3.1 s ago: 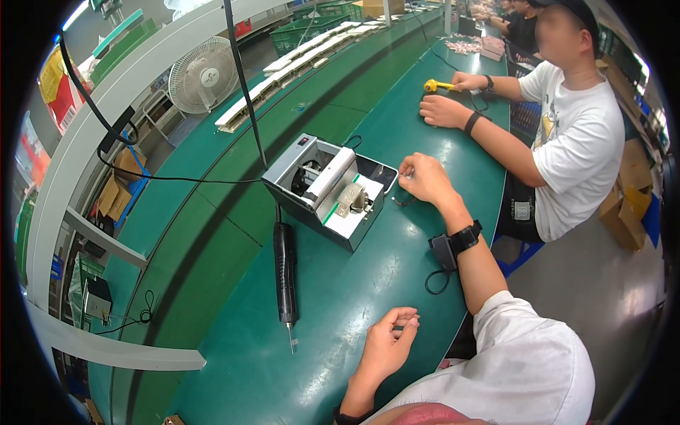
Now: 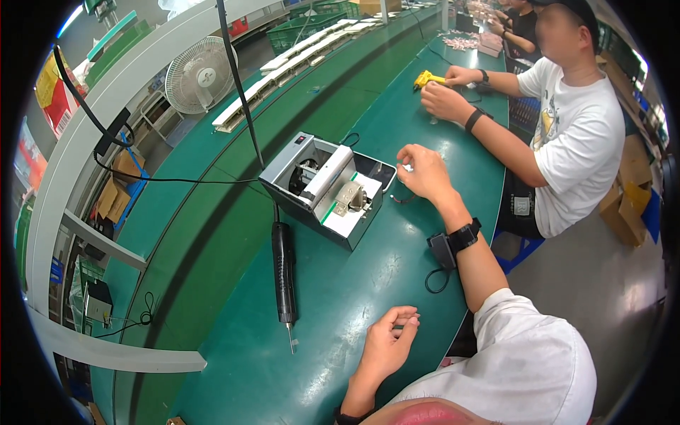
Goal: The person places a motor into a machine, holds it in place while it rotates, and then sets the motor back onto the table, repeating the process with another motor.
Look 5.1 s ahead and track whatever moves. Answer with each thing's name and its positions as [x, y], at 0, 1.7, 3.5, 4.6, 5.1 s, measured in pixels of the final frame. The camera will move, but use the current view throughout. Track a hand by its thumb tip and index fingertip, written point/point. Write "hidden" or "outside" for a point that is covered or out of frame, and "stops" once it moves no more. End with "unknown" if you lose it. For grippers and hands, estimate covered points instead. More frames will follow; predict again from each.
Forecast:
right hand: [402, 165]/[403, 161] [406, 175]/[401, 166] [412, 167]/[413, 161] stops

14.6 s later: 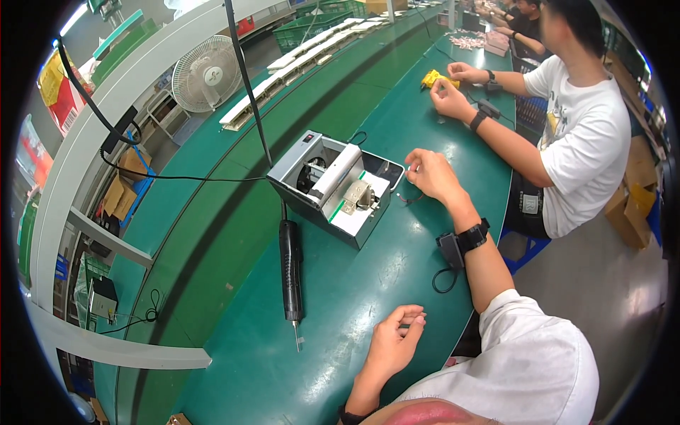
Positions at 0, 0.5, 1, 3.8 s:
right hand: [410, 173]/[410, 164] [414, 173]/[410, 164] [414, 175]/[410, 166] [423, 172]/[427, 163]

